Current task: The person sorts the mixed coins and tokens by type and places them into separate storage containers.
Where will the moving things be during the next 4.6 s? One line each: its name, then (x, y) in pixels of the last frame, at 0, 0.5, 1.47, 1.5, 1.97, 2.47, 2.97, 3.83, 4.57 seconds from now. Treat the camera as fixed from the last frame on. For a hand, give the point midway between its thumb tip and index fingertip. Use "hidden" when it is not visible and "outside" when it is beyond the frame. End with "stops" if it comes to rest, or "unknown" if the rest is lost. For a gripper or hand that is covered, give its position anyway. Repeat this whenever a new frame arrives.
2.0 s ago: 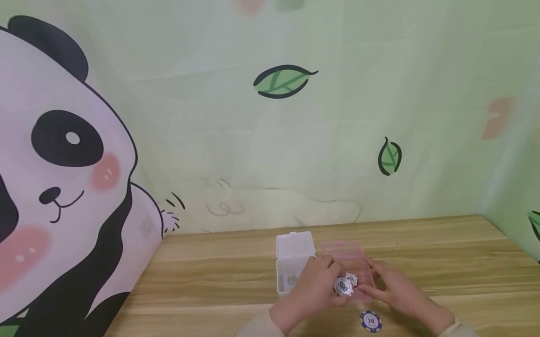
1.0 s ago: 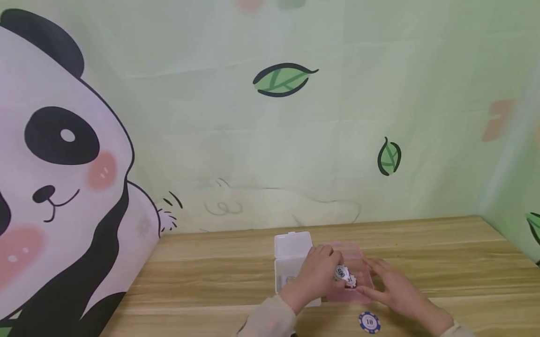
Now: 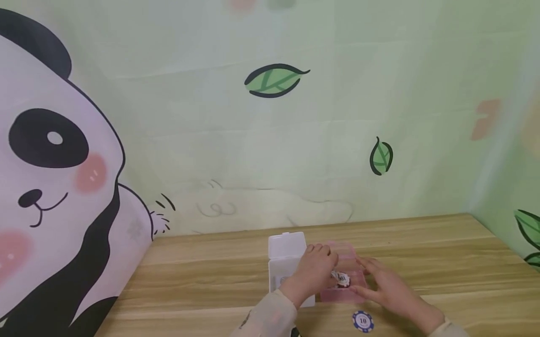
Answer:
left hand: (326, 264) (326, 262) (344, 292) (345, 295) (360, 329) unknown

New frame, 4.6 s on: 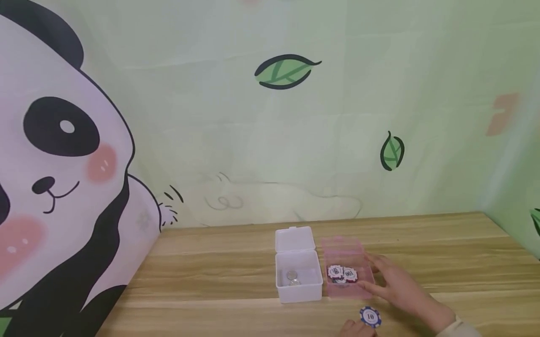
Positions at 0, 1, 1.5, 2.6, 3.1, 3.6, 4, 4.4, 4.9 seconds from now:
red poker chip: hidden hidden (357, 315) (343, 269) (339, 264) (341, 268) stops

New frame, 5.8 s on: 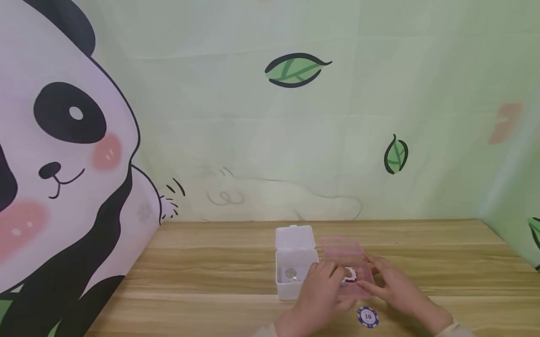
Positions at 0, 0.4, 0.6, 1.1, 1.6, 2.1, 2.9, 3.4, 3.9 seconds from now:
left hand: (343, 278) (346, 285) (349, 291) (356, 305) (358, 306) (358, 307) (357, 309) (359, 308) (361, 307)

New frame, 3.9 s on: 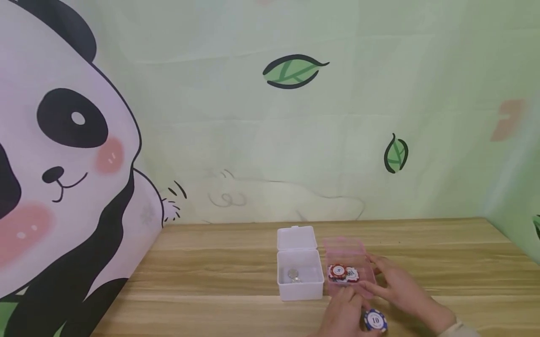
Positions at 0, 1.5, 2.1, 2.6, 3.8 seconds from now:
blue poker chip marked 10: (375, 320) (362, 295) (343, 268) (341, 264) (341, 271)
left hand: (363, 307) (350, 283) (334, 259) (332, 256) (334, 254)

